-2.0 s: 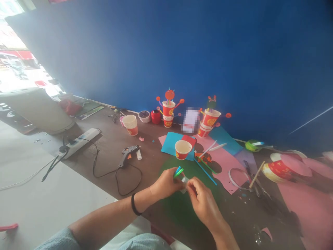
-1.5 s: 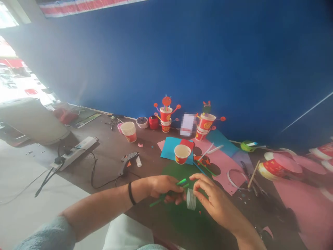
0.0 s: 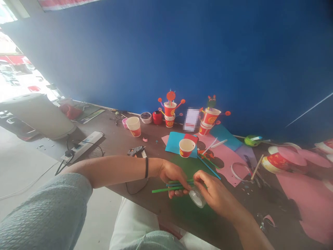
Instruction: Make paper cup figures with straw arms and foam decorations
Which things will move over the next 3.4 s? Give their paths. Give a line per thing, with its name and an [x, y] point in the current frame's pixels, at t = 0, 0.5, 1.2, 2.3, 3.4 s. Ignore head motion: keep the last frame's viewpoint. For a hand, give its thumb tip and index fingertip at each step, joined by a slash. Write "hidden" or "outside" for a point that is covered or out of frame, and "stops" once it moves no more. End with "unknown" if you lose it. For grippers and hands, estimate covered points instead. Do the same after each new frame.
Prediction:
bundle of green and blue straws: [174, 187] [175, 181] [185, 181] [187, 174] [189, 175]
small clear tape roll: [196, 198] [194, 191] [194, 189] [196, 186] [196, 190]
left hand: [194, 192]/[185, 194] [191, 182]/[188, 188] [186, 188]/[192, 175] [188, 177]/[185, 182] [193, 180]/[191, 178]
right hand: [197, 181]/[197, 187] [198, 179]/[199, 184] [198, 177]/[199, 181] [200, 181]/[200, 185] [198, 177]/[197, 176]

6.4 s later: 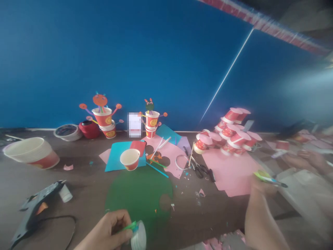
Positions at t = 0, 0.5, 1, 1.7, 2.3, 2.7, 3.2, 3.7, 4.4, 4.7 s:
bundle of green and blue straws: [130, 227] [130, 229] [131, 206] [131, 209] [134, 209] [130, 210] [126, 206] [126, 204] [129, 205] [132, 208]
small clear tape roll: [138, 237] [138, 240] [141, 216] [140, 220] [140, 221] [139, 219] [138, 217] [139, 213] [138, 216] [137, 222]
left hand: [135, 232]/[125, 237] [135, 233]/[126, 238] [136, 208]/[132, 212] [139, 211]/[136, 212] [138, 213]/[136, 213] [136, 213]/[137, 210] [133, 205]/[132, 208] [132, 199]/[131, 206] [132, 198]/[130, 207] [130, 202]/[130, 213]

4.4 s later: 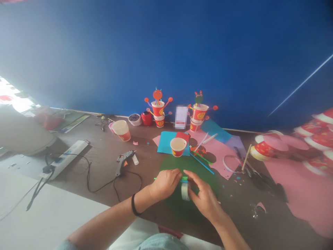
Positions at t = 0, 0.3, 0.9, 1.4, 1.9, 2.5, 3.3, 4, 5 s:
bundle of green and blue straws: [178, 179] [180, 183] [183, 181] [184, 181] [185, 183] [183, 181] [182, 181] [184, 178] [179, 176]
small clear tape roll: [185, 191] [185, 195] [188, 191] [187, 192] [190, 197] [190, 196] [190, 194] [187, 189] [183, 184]
left hand: [180, 174]/[178, 181] [178, 177]/[178, 186] [179, 185]/[181, 183] [178, 185]/[179, 185] [179, 185]/[179, 185] [180, 183]/[179, 186] [184, 185]/[183, 193] [183, 179]/[182, 185] [182, 178]/[181, 177]
right hand: [189, 187]/[184, 172] [189, 191]/[180, 178] [188, 187]/[184, 176] [188, 189]/[186, 175] [189, 194]/[186, 173] [189, 193]/[184, 178] [186, 181]/[187, 182] [188, 174]/[189, 180] [226, 175]/[222, 174]

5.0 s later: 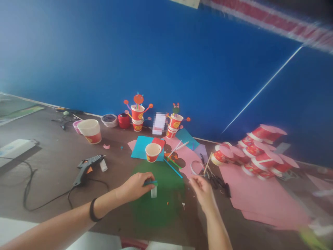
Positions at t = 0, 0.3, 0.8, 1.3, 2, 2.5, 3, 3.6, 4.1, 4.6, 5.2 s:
bundle of green and blue straws: [151, 183] [149, 182] [146, 179] [146, 177] [148, 177] [149, 176] [148, 178] [141, 195] [140, 197] [149, 192] [155, 188]
small clear tape roll: [154, 191] [154, 191] [149, 187] [148, 190] [149, 191] [150, 191] [160, 204] [160, 204] [159, 204] [167, 172] [174, 148]
black-handled scissors: [216, 182] [215, 179] [206, 186] [192, 195] [168, 192] [168, 189] [183, 180] [198, 185] [196, 189] stops
left hand: [153, 185]/[153, 184] [152, 184]/[151, 184] [149, 181]/[148, 178] [148, 182]/[150, 178] [152, 184]/[153, 179] [153, 183]/[153, 179] [156, 175]/[152, 178] [155, 176]/[152, 179] [151, 170]/[149, 178] [153, 169]/[156, 175] [148, 161]/[163, 168]
right hand: [191, 180]/[189, 179] [217, 182]/[217, 181] unknown

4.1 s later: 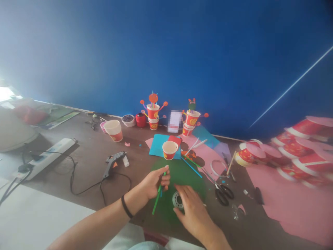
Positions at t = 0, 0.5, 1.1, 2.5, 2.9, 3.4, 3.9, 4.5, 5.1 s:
bundle of green and blue straws: [159, 192] [168, 188] [174, 184] [176, 182] stops
small clear tape roll: [178, 200] [186, 169] [192, 145] stops
left hand: [169, 167]/[167, 174] [171, 166]/[175, 172] [165, 157]/[181, 165] unknown
right hand: [180, 209]/[175, 187] [189, 170]/[190, 166] [173, 185]/[172, 194] [176, 180]/[171, 187] [175, 179]/[170, 186] [173, 180]/[169, 184] stops

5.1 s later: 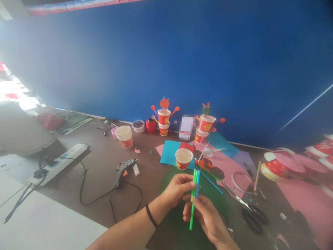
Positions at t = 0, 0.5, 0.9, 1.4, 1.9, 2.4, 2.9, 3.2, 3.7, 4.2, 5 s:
bundle of green and blue straws: [195, 194] [193, 184] [193, 184] [197, 184] [198, 181] [199, 183] [195, 178] [196, 178] [196, 179] [197, 183] [195, 193]
left hand: [196, 183]/[198, 184] [193, 177]/[192, 178] [193, 176]/[191, 179] [200, 187]/[196, 180] [200, 186]/[196, 184] [202, 191]/[196, 186] [197, 185]/[193, 179] [193, 185]/[197, 175] [194, 183]/[196, 177] [200, 173]/[199, 177] [203, 187]/[200, 189]
right hand: [193, 195]/[185, 198] [202, 189]/[200, 186] [191, 181]/[191, 178] [197, 180]/[197, 181] [198, 179]/[199, 181] [199, 180]/[197, 181] [196, 181]/[193, 179] [199, 180]/[195, 180] [199, 181]/[197, 182] [199, 181]/[199, 187] [202, 191]/[205, 196]

